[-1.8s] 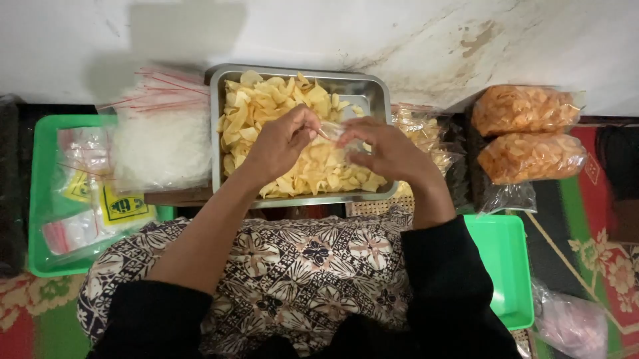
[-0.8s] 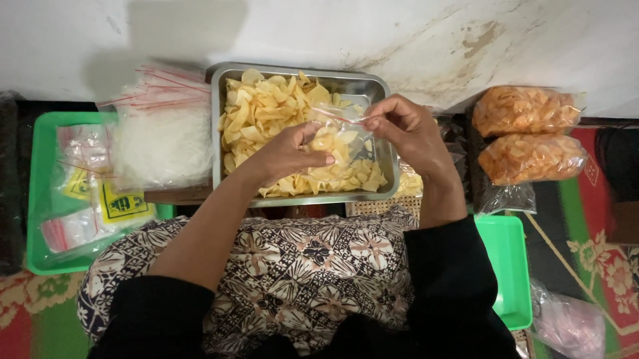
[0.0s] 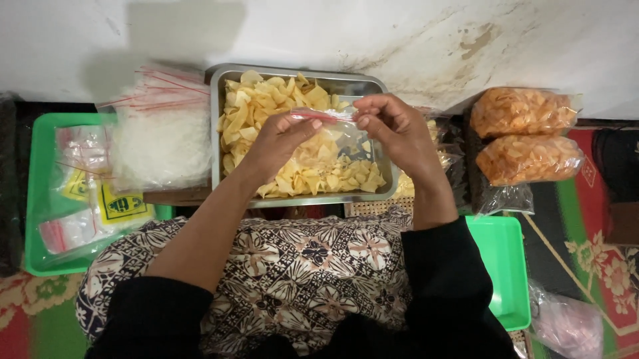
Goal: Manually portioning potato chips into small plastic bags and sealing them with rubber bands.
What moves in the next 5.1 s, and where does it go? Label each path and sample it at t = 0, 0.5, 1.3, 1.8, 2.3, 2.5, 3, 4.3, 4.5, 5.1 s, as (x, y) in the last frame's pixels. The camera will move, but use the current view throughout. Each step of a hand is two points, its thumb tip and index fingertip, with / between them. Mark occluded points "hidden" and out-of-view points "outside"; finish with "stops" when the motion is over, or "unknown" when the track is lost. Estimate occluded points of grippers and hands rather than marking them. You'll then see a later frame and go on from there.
left hand: (320, 124)/(330, 118) (312, 114)/(316, 116) (314, 111)/(319, 111) (317, 113)/(322, 111) (318, 113)/(324, 112) (319, 114)/(325, 112) (316, 113)/(314, 119) (327, 121)/(326, 116) (319, 116)/(318, 112) (327, 126)/(326, 117)
right hand: (360, 120)/(357, 104) (353, 121)/(353, 113) (353, 113)/(354, 112) (344, 120)/(347, 118) (338, 120)/(341, 116) (336, 121)/(340, 118) (340, 119)/(343, 116) (334, 121)/(337, 121) (338, 119)/(342, 118) (334, 124)/(336, 121)

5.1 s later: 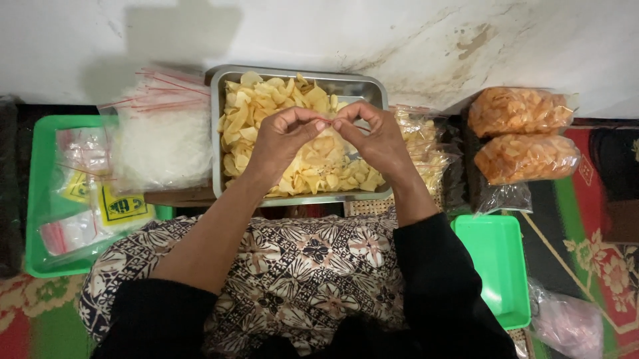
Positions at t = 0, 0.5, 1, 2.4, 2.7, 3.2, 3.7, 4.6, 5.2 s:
small clear zip bag of chips: (323, 144) (323, 144) (318, 139) (451, 100) (474, 164) (438, 188) (429, 178) (409, 168) (409, 168)
left hand: (327, 126)/(325, 117) (328, 127)/(326, 120) (310, 118)/(311, 115) (331, 140)/(324, 97) (312, 142)/(307, 103) (312, 140)/(312, 111) (304, 120)/(307, 96) (152, 62)/(131, 23) (87, 62)/(55, 22)
right hand: (334, 124)/(336, 120) (330, 127)/(332, 126) (346, 129)/(343, 127) (435, 122)/(448, 108) (457, 176)/(465, 173) (425, 213)/(433, 217) (416, 203)/(416, 204) (448, 144)/(447, 138) (164, 136)/(156, 109)

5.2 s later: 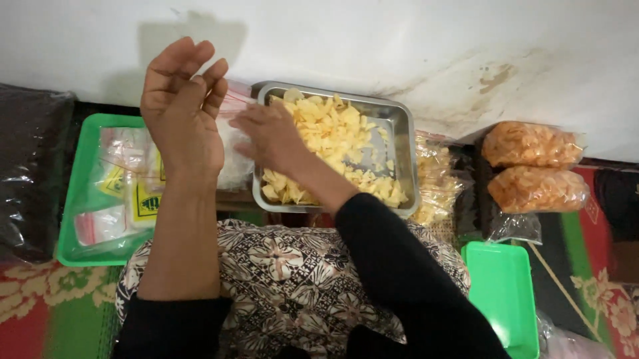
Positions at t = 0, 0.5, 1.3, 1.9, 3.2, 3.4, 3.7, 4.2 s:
small clear zip bag with red strip: hidden hidden (237, 135) (240, 131) (379, 126) (386, 154) (368, 191) (366, 187)
left hand: (204, 81)/(191, 48) (173, 82)/(144, 47) (193, 79)/(175, 51) (205, 89)/(192, 58) (202, 123)/(207, 126) (216, 118)/(199, 92) (362, 170)/(368, 152) (356, 156)/(361, 152)
right hand: (233, 146)/(228, 122) (242, 150)/(237, 138) (261, 116)/(264, 112) (267, 101)/(267, 108) (412, 98)/(415, 82) (422, 123)/(425, 107) (381, 164)/(375, 150) (391, 157)/(385, 149)

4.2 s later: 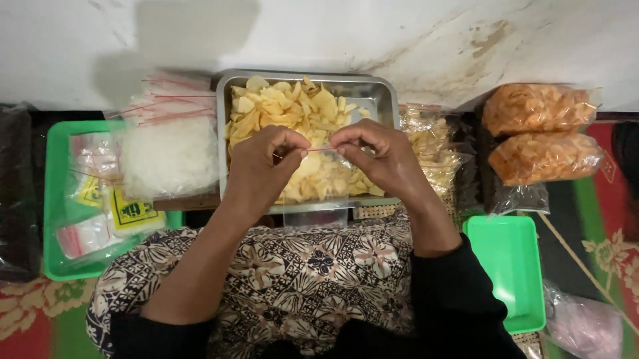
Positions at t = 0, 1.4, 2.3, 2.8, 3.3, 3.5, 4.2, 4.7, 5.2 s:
small clear zip bag with red strip: (316, 185) (316, 197) (304, 122) (305, 140) (307, 147) (311, 150) (311, 154) (312, 166) (315, 181)
left hand: (302, 151)/(308, 144) (314, 154)/(309, 168) (302, 139)/(307, 137) (310, 147)/(309, 147) (320, 150)/(312, 155) (323, 156)/(316, 159) (289, 144)/(298, 138) (295, 147)/(304, 130) (309, 150)/(316, 138)
right hand: (340, 148)/(331, 141) (331, 156)/(323, 148) (311, 154)/(311, 147) (309, 160)/(312, 143) (320, 153)/(310, 149) (324, 155)/(317, 156) (328, 151)/(315, 152) (327, 157)/(317, 151) (326, 166)/(319, 167)

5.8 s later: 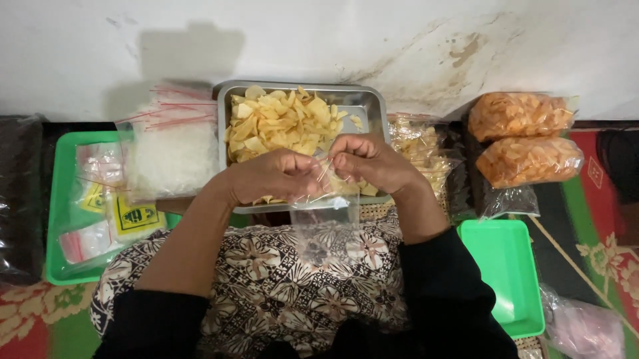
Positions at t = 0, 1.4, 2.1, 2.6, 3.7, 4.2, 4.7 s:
small clear zip bag with red strip: (326, 214) (308, 188) (311, 171) (313, 165) (311, 163) (314, 154) (318, 155)
left hand: (319, 188)/(321, 190) (287, 189)/(296, 178) (302, 167)/(296, 171) (304, 177)/(298, 179) (304, 159)/(297, 161) (299, 157)/(297, 156) (304, 159)/(304, 156)
right hand: (338, 158)/(329, 162) (324, 190)/(317, 183) (322, 186)/(320, 179) (318, 172)/(315, 170) (317, 174)/(304, 170) (345, 117)/(341, 102) (313, 122)/(321, 107)

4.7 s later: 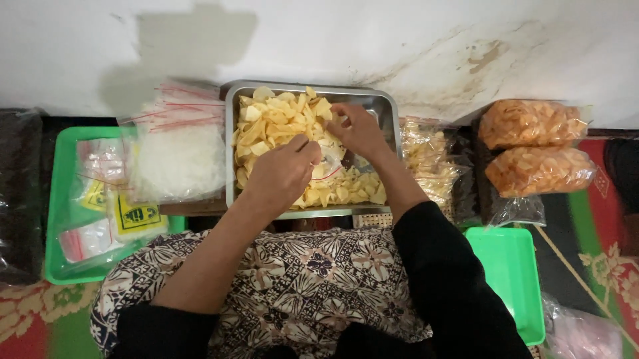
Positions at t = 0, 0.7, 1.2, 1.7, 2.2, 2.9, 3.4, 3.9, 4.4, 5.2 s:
small clear zip bag with red strip: (326, 162) (330, 158) (325, 155) (323, 161) (329, 160) (327, 148) (330, 148) (328, 150) (332, 154) (327, 147)
large pale yellow potato chip: (323, 111) (327, 112) (343, 116) (316, 154) hidden hidden hidden hidden hidden hidden
small handful of potato chips: hidden hidden hidden hidden hidden (347, 192) (340, 189) (339, 183) (358, 141) (326, 148)
left hand: (313, 165)/(312, 163) (319, 162)/(318, 158) (313, 158)/(316, 145) (316, 156)/(320, 141) (321, 159)/(333, 140) (309, 150)/(319, 130) (310, 151)/(318, 131) (309, 152)/(318, 133) (315, 154)/(323, 137) (308, 148)/(316, 129)
right hand: (322, 126)/(330, 110) (339, 117)/(334, 102) (363, 123)/(357, 108) (332, 150)/(323, 147) (340, 166)/(328, 174) (343, 185)/(338, 166) (321, 185)/(327, 170) (337, 174)/(340, 168) (347, 145)/(342, 134) (370, 142)/(363, 131)

